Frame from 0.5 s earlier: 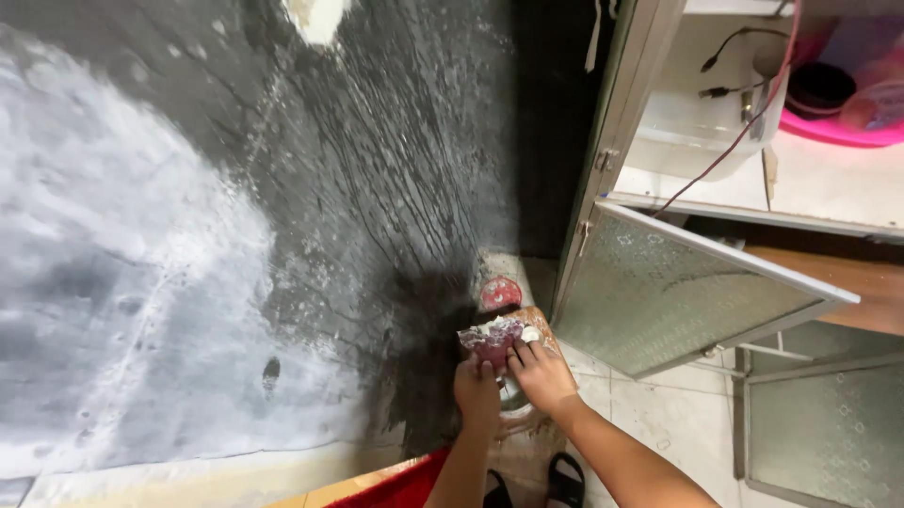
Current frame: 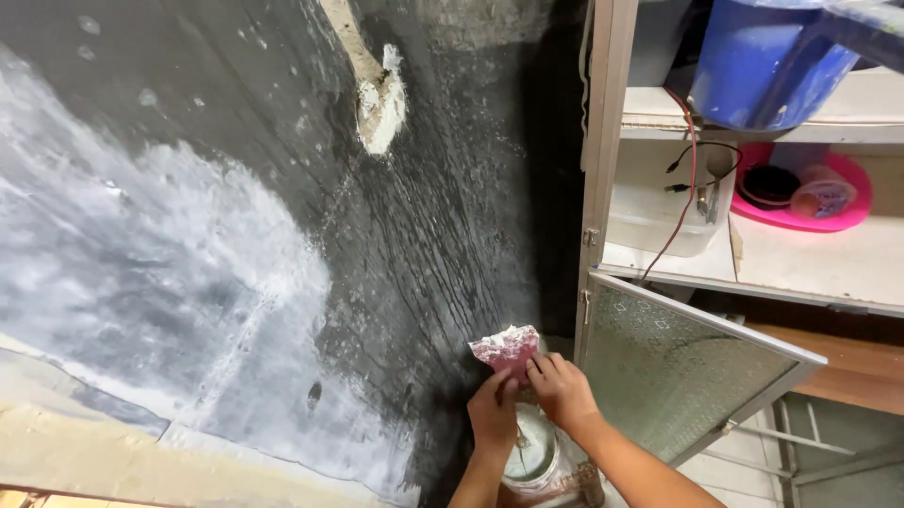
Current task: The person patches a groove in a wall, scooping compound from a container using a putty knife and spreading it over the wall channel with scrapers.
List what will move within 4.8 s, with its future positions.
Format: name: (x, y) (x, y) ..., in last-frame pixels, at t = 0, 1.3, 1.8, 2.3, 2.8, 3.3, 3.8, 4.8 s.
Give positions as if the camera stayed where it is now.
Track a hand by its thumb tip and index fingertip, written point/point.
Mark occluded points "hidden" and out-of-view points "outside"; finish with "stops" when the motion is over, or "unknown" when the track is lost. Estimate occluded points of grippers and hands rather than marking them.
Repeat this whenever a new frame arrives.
red plastic scraper: (508, 351) (426, 265) (463, 207) (446, 177) (421, 157) (418, 136) (418, 121) (422, 110)
left hand: (511, 384)/(508, 371) (433, 304)/(435, 288) (458, 253)/(461, 230) (442, 222)/(448, 201) (422, 200)/(425, 182) (421, 177)/(422, 155) (421, 158)/(418, 138) (407, 186)/(401, 169)
right hand: (532, 384)/(529, 360) (456, 304)/(441, 276) (489, 238)/(477, 212) (477, 212)/(462, 182) (445, 185)/(434, 161) (445, 166)/(430, 142) (448, 148)/(430, 124) (437, 104)/(432, 105)

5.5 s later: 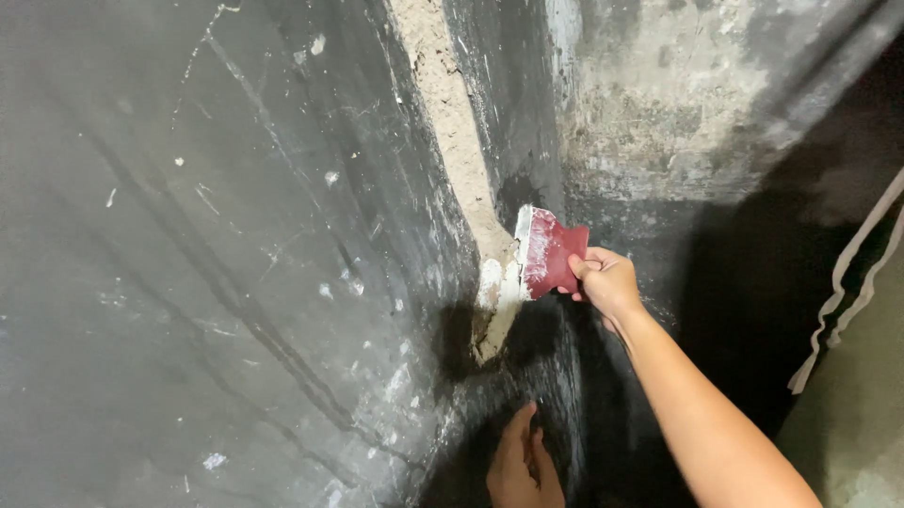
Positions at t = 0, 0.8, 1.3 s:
red plastic scraper: (548, 254) (539, 264) (534, 283)
left hand: (534, 440)/(528, 405) (544, 459)/(538, 415) (533, 468)/(528, 421)
right hand: (571, 258)/(564, 264) (536, 275)/(548, 285) (538, 306)/(552, 313)

